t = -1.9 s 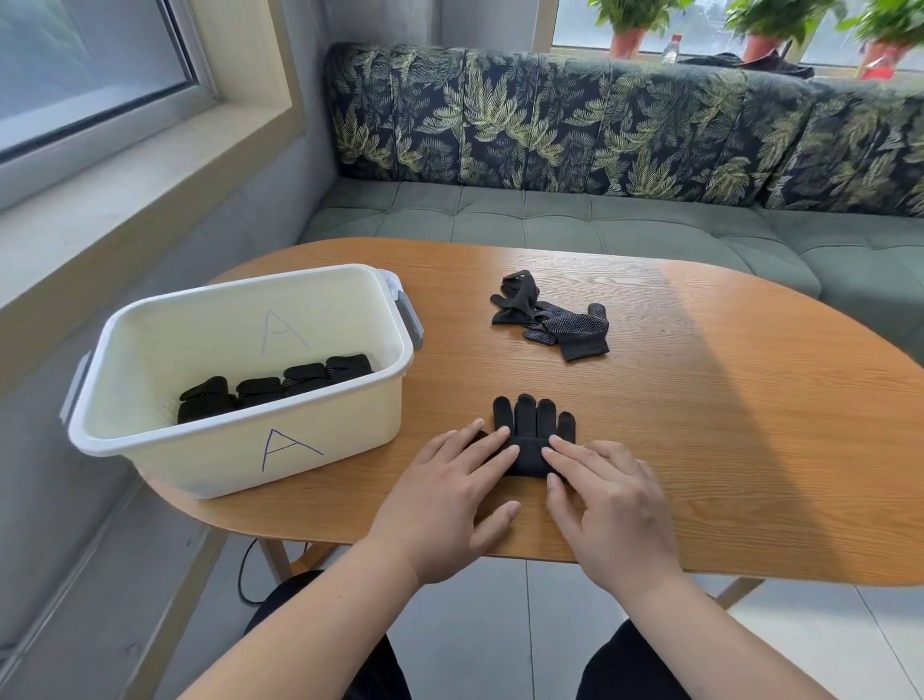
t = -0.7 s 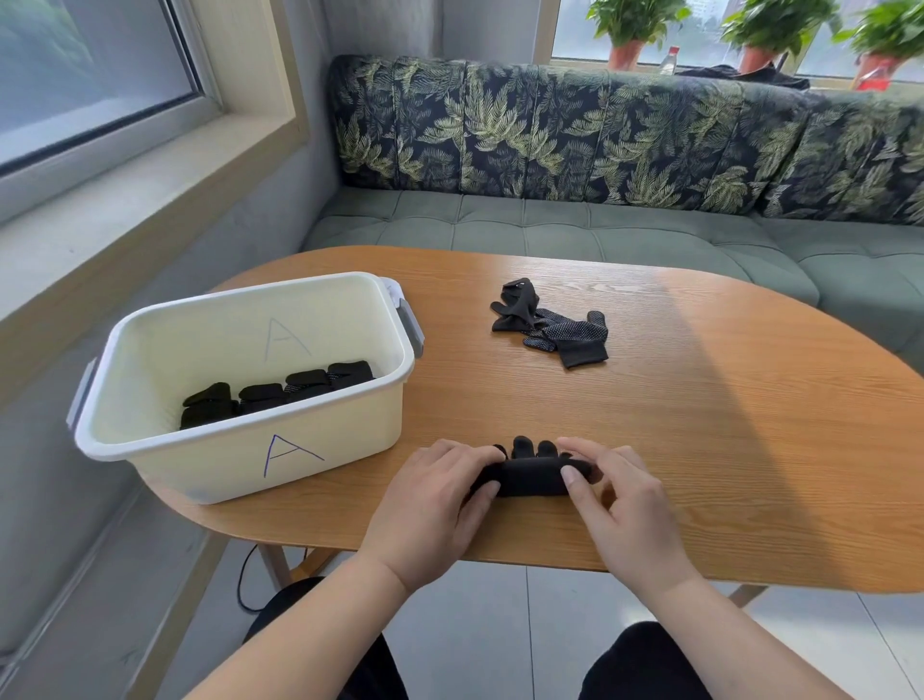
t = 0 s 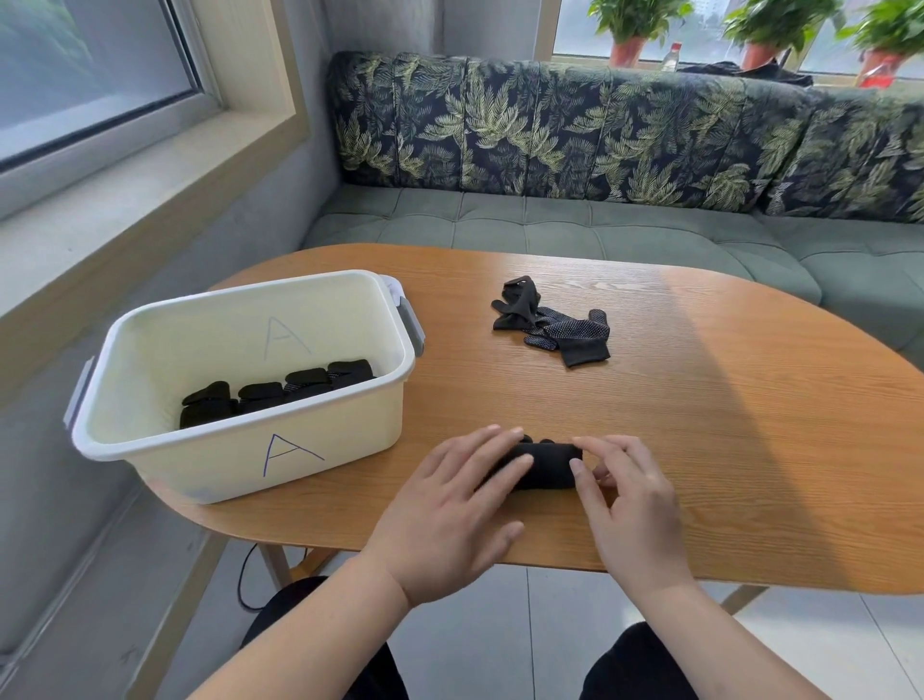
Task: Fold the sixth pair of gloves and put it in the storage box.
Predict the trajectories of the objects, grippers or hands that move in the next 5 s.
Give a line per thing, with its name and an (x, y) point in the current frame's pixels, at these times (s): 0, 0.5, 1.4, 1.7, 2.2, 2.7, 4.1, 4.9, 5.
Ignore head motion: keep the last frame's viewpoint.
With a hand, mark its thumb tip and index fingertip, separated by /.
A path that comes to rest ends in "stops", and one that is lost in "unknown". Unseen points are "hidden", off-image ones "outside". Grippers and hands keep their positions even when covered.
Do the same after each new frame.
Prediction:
folded pair of black gloves: (534, 465) (532, 456) (526, 454) (529, 454) (526, 456) (520, 470) (497, 374) (305, 315) (289, 320)
left hand: (517, 518)/(519, 456) (524, 523)/(517, 455) (532, 529)/(510, 441) (530, 521)/(516, 438) (503, 492)/(495, 450) (492, 482)/(484, 475) (490, 374)/(472, 354) (257, 314)/(265, 316) (225, 322)/(236, 323)
right hand: (581, 466)/(577, 445) (584, 478)/(567, 445) (547, 488)/(540, 436) (549, 484)/(541, 431) (563, 477)/(554, 447) (561, 472)/(545, 458) (522, 375)/(518, 353) (324, 312)/(318, 295) (308, 319)/(300, 302)

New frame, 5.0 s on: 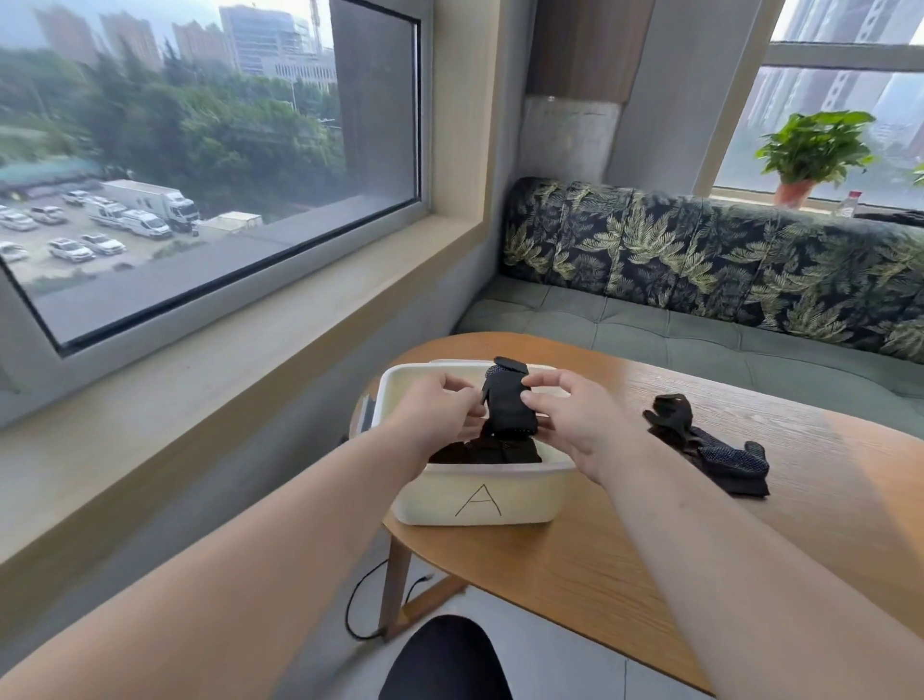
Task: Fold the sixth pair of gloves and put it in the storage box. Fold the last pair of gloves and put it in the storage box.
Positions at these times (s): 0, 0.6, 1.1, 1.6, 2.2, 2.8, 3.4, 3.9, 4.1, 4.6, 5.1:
folded pair of black gloves: (508, 400) (477, 437) (444, 445) (440, 457) (438, 453) (451, 448) stops
left hand: (472, 393)/(475, 395) (388, 394)/(410, 379) (398, 392)/(410, 382) (406, 393)/(412, 387) (407, 396)/(411, 393) (449, 379)/(457, 370) (637, 438)/(639, 409) (677, 508)/(670, 457) (671, 525)/(658, 474) (673, 530)/(654, 484) (668, 529)/(650, 474)
right hand: (525, 403)/(521, 389) (482, 432)/(479, 424) (457, 455)/(456, 444) (458, 461)/(442, 448) (462, 449)/(439, 454) (530, 410)/(501, 412) (672, 453)/(643, 439) (710, 519)/(691, 479) (691, 509)/(692, 472) (650, 460)/(661, 435) (653, 478)/(668, 454)

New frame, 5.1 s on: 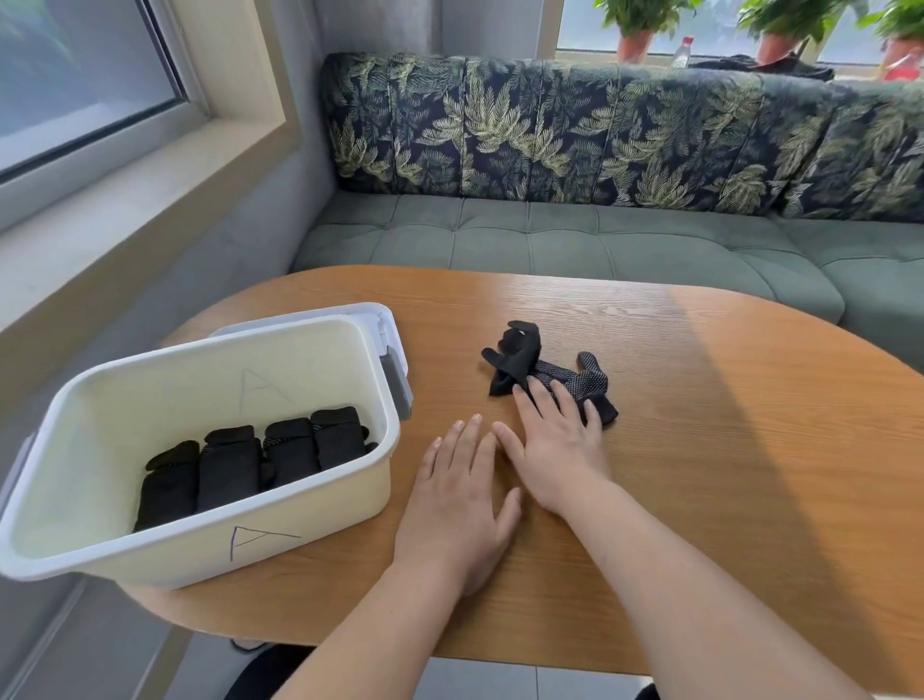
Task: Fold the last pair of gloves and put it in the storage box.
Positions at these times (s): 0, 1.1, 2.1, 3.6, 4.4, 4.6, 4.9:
black dotted glove: (514, 355) (496, 452) (512, 492) (519, 488) (521, 507) (518, 505) (523, 528)
black dotted glove: (576, 390) (593, 474) (600, 491) (633, 522) (633, 522) (633, 522) (640, 516)
left hand: (517, 482)/(493, 419) (491, 495)/(487, 483) (484, 436)/(498, 422) (530, 555)/(514, 510) (500, 499)/(494, 455) (514, 494)/(506, 439) (550, 513)/(534, 451)
right hand: (501, 419)/(519, 382) (584, 539)/(583, 504) (574, 528)/(570, 510) (571, 532)/(571, 522) (585, 530)/(600, 517) (585, 529)/(602, 519) (572, 531)/(586, 496)

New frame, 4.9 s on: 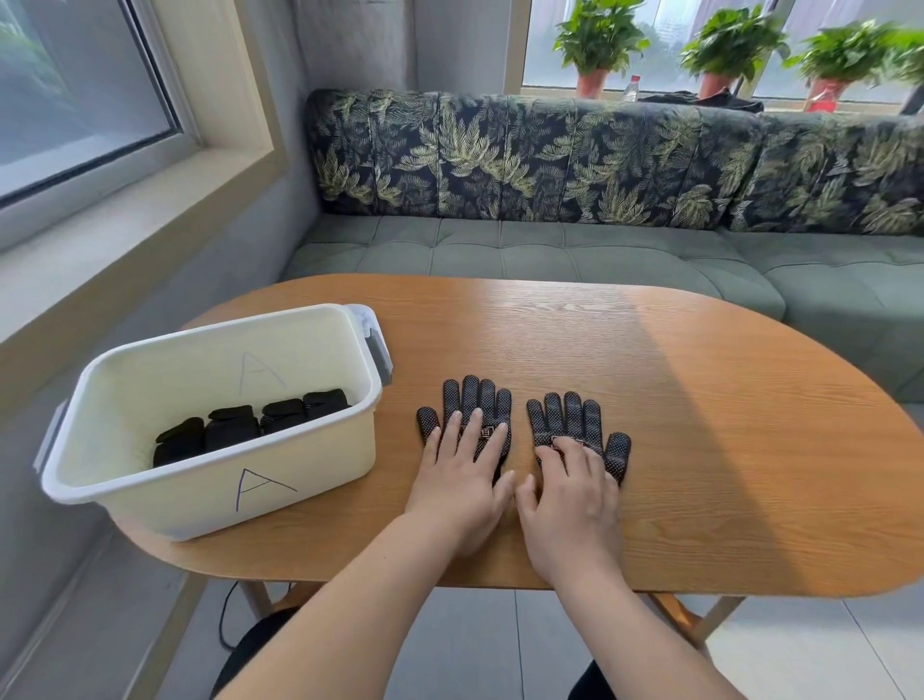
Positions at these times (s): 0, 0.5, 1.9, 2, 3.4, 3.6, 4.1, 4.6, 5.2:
black dotted glove: (572, 436) (563, 434) (572, 438) (577, 434) (489, 408) (495, 428) stops
left hand: (512, 463)/(500, 418) (501, 516)/(497, 458) (499, 520)/(494, 466) (499, 518)/(490, 465) (498, 528)/(492, 483) (496, 526)/(492, 486) (497, 525)/(492, 494) (496, 524)/(489, 496) (492, 525)/(488, 488)
right hand: (532, 481)/(544, 453) (557, 480)/(562, 460) (600, 448)/(618, 421) (605, 429)/(608, 400) (528, 423)/(517, 410) (510, 470)/(503, 466) (509, 484)/(502, 468) (506, 491)/(498, 473) (496, 449)/(491, 430)

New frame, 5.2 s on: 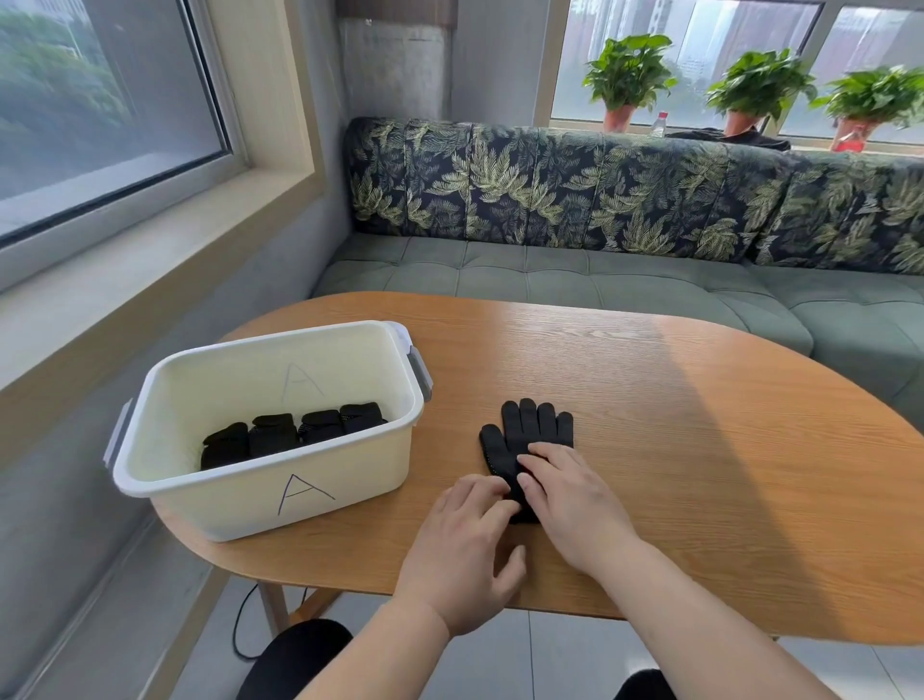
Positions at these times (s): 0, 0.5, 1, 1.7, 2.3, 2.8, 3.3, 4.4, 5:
black dotted glove: (521, 460) (521, 460) (521, 460) (521, 460) (532, 473) (532, 474) (530, 480) stops
black dotted glove: (525, 450) (523, 454) (523, 454) (523, 454) (531, 465) (531, 465) (529, 471) stops
left hand: (524, 546)/(519, 509) (523, 546)/(522, 507) (522, 529)/(511, 471) (525, 515)/(505, 459) (518, 527)/(512, 519) (527, 533)/(520, 502) (509, 519)/(514, 504) (508, 518)/(512, 504) (515, 528)/(514, 506)
right hand: (527, 470)/(521, 451) (496, 438)/(513, 403) (496, 442)/(513, 402) (545, 516)/(548, 468) (543, 538)/(546, 520) (554, 527)/(550, 517) (554, 527)/(552, 513) (563, 522)/(558, 504) (565, 523)/(556, 505)

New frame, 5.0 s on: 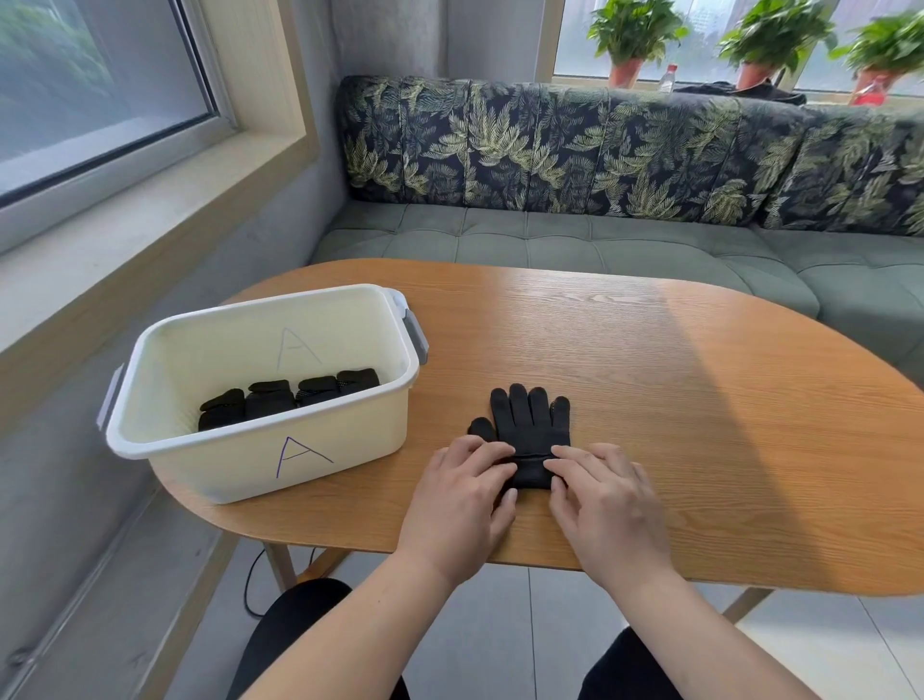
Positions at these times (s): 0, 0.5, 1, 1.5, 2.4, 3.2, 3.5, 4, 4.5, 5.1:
black dotted glove: (527, 443) (526, 443) (530, 450) (530, 453) (534, 446) (530, 457) (526, 470) (533, 467) (528, 456) (533, 456)
black dotted glove: (528, 439) (528, 438) (531, 446) (532, 449) (534, 443) (531, 454) (528, 467) (535, 464) (529, 453) (535, 453)
left hand: (513, 489)/(512, 468) (513, 485)/(511, 460) (506, 476)/(508, 440) (496, 459)/(499, 431) (524, 487)/(518, 441) (503, 471)/(507, 439) (500, 463)/(499, 434) (523, 495)/(520, 455) (525, 493)/(518, 431) (528, 499)/(525, 438)
right hand: (563, 484)/(554, 466) (551, 497)/(548, 462) (562, 484)/(554, 458) (568, 471)/(554, 442) (556, 478)/(554, 455) (563, 485)/(553, 453) (565, 470)/(560, 448) (578, 468)/(572, 450) (551, 483)/(542, 444) (562, 483)/(548, 457)

